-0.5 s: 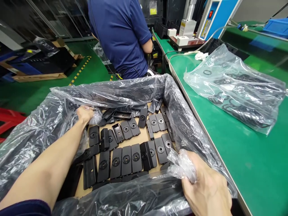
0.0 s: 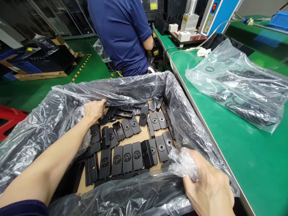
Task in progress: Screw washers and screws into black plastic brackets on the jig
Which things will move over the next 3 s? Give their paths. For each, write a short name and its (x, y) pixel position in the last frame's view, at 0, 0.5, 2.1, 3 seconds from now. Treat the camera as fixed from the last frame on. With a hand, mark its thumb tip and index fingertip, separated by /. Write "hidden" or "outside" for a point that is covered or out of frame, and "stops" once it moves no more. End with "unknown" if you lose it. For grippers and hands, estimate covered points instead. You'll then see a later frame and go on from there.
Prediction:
crumpled clear plastic wad: (82, 112) (74, 112) (104, 118) hidden
left hand: (105, 107)/(101, 104) (96, 107)/(93, 102) (110, 107)/(106, 107) unknown

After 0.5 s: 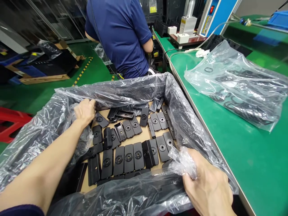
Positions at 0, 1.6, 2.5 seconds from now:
crumpled clear plastic wad: (77, 113) (106, 119) hidden
left hand: (98, 108)/(95, 103) (111, 107)/(108, 108) unknown
right hand: (192, 166)/(181, 151) (192, 168)/(181, 152) (192, 167)/(182, 157)

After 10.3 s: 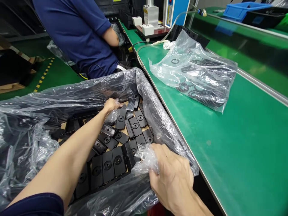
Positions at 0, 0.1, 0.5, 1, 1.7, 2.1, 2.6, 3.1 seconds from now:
crumpled clear plastic wad: hidden (114, 114) (109, 112) (110, 105) (126, 108) (124, 108) (122, 108) (115, 108)

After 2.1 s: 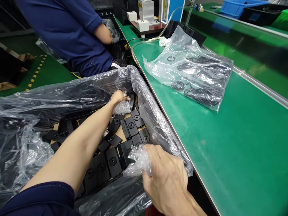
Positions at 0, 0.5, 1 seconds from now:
crumpled clear plastic wad: (120, 107) (117, 107) (110, 108)

